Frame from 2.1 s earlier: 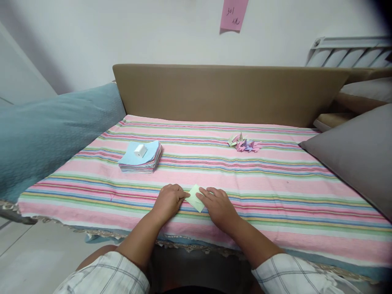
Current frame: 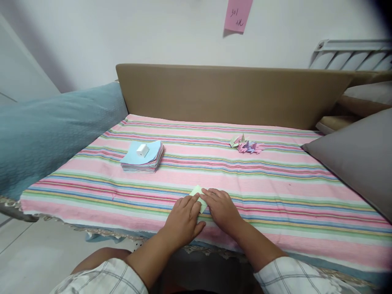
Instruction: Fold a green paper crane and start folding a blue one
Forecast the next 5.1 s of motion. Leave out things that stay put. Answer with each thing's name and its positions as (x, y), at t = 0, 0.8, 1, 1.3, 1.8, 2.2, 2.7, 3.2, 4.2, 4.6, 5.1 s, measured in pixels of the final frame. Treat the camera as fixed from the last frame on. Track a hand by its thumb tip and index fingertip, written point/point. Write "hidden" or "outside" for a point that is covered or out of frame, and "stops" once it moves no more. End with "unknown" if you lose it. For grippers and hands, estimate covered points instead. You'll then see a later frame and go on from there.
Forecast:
left hand: (203, 224)/(203, 208) (204, 222)/(203, 201) (205, 230)/(205, 205) (204, 230)/(204, 205) (205, 229)/(204, 205) (206, 229)/(203, 206) (206, 230)/(203, 206) (209, 230)/(210, 201) unknown
right hand: (210, 204)/(199, 195) (210, 203)/(200, 196) (210, 202)/(201, 195) (207, 200)/(200, 195) (208, 200)/(205, 190) (212, 200)/(210, 189) (221, 196)/(217, 196) (222, 195)/(220, 198) (239, 197)/(228, 192) (207, 220)/(203, 200) (214, 218)/(214, 195)

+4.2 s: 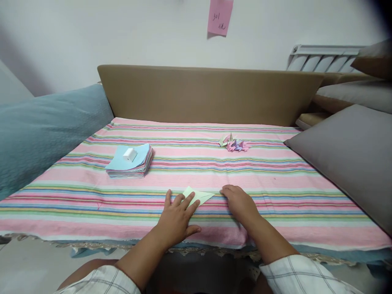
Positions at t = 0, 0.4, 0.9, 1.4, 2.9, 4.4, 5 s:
right hand: (229, 196)/(219, 192) (198, 222)/(194, 202) (205, 219)/(205, 196) (215, 198)/(211, 190) (218, 202)/(211, 196) (206, 208)/(199, 200) (200, 211)/(198, 201)

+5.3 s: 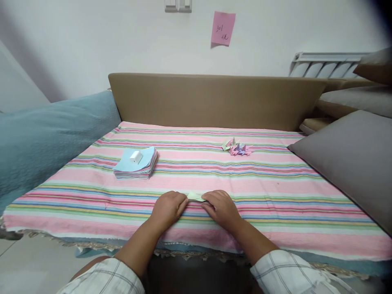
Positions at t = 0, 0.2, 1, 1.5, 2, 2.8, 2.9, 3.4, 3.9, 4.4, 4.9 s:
light green origami paper: (195, 197) (196, 199) (203, 201) (202, 202) (201, 202) (206, 203) (206, 203) (204, 202) (203, 203) (197, 205) (197, 205)
left hand: (188, 201)/(185, 205) (185, 194)/(186, 199) (207, 231)/(205, 209) (207, 229)/(205, 210) (208, 229)/(205, 209) (208, 229)/(207, 207) (208, 229)/(208, 207) (206, 232)/(209, 207) (205, 230)/(209, 208) (182, 204)/(188, 199) (182, 205)/(190, 198)
right hand: (203, 204)/(201, 200) (206, 199)/(202, 195) (209, 204)/(207, 199) (210, 204)/(204, 198) (210, 204)/(208, 204) (226, 206)/(220, 209) (229, 204)/(223, 208) (214, 214)/(205, 213) (220, 208)/(211, 208) (211, 210)/(206, 211) (211, 210)/(206, 210)

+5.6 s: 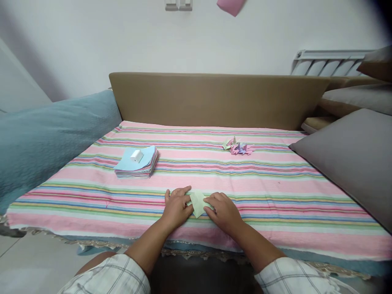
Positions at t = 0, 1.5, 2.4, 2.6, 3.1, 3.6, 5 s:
light green origami paper: (197, 203) (197, 203) (198, 203) (197, 204) (198, 204) (197, 204) (207, 201)
left hand: (191, 206)/(195, 205) (193, 207)/(200, 202) (198, 203)/(201, 200) (196, 198)/(200, 197) (197, 200)/(202, 196) (200, 225)/(204, 203) (204, 207)/(208, 194)
right hand: (206, 207)/(203, 200) (203, 207)/(200, 198) (203, 207)/(200, 199) (203, 207)/(200, 199) (204, 207)/(201, 200) (204, 206)/(201, 201) (218, 209)/(211, 191)

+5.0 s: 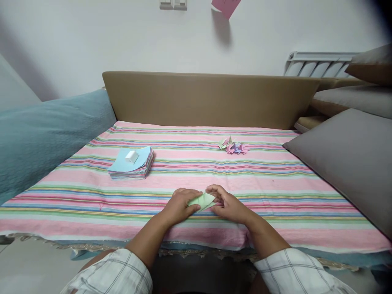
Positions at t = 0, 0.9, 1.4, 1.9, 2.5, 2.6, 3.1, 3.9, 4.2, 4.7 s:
left hand: (200, 207)/(205, 194) (202, 208)/(207, 199) (201, 208)/(206, 199) (202, 204)/(205, 202) (202, 205)/(205, 202) (203, 205)/(205, 203) (202, 206)/(204, 202) (202, 206)/(205, 202) (202, 205)/(206, 203) (202, 208)/(209, 206)
right hand: (214, 209)/(207, 191) (211, 206)/(208, 204) (212, 204)/(211, 206) (211, 204)/(209, 201) (210, 204)/(209, 205) (209, 204)/(210, 205) (209, 205)/(211, 205) (213, 203)/(216, 206) stops

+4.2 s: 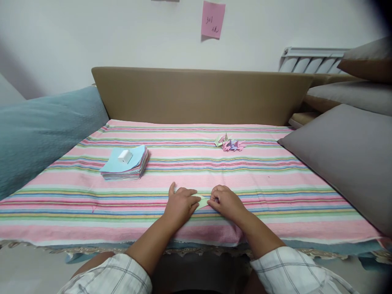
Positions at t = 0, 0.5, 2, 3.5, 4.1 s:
right hand: (210, 201)/(213, 204) (210, 202)/(211, 204) (209, 199)/(208, 198) (211, 201)/(208, 203) (220, 200)/(214, 201)

